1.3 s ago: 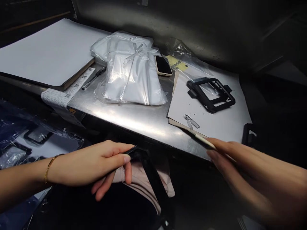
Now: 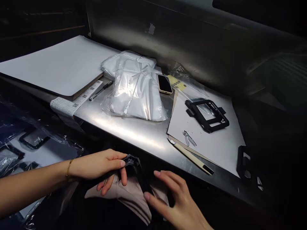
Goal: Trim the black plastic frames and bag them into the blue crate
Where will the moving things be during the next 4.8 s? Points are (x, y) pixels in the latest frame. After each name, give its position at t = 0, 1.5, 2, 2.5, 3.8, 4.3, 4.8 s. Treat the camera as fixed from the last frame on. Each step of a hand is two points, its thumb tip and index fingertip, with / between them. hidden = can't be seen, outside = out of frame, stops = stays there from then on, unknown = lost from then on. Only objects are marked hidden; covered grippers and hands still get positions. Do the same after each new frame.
black plastic frame: (137, 174) hidden (108, 182) (130, 210) (123, 202) (96, 190) (83, 177)
clear plastic bag: (193, 86) (199, 44) (188, 222) outside (169, 214) (137, 187) (144, 193)
right hand: (161, 197)/(150, 196) (210, 54)/(199, 59) (196, 193)/(172, 179) outside (156, 199)/(156, 203) (162, 192)/(156, 193) (156, 185)/(152, 185)

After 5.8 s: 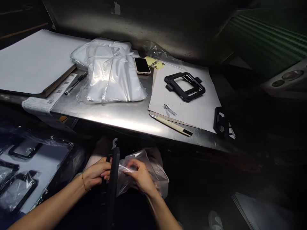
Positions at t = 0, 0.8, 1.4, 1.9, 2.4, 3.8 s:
black plastic frame: (111, 188) hidden hidden (104, 180) (107, 183) (117, 183)
clear plastic bag: (141, 172) hidden hidden (140, 166) (137, 165) (135, 170)

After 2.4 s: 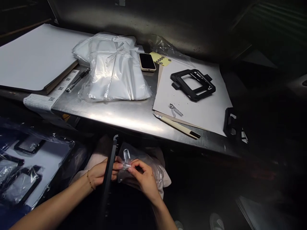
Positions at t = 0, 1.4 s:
black plastic frame: (107, 184) (118, 183)
left hand: (121, 158)/(121, 161) (114, 163)/(115, 168)
right hand: (129, 164)/(130, 167) (141, 192)/(142, 197)

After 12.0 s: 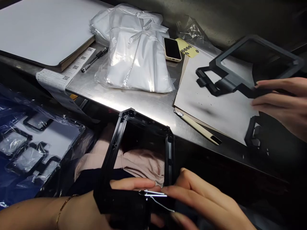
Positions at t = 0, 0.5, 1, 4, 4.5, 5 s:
metal nail clippers: hidden (182, 184) (193, 122) (213, 98) stops
black plastic frame: hidden (138, 157) (123, 148) (137, 126) (110, 127) (83, 139)
clear plastic bag: hidden hidden hidden hidden (131, 61) (147, 84)

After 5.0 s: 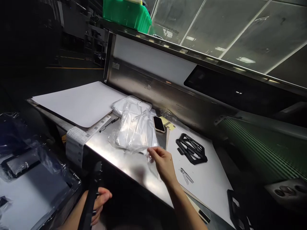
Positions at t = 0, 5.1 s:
black plastic frame: (192, 148) (174, 187)
left hand: (111, 189)/(109, 198) (135, 197)/(130, 178)
right hand: (147, 146)/(147, 153) (162, 229)/(166, 199)

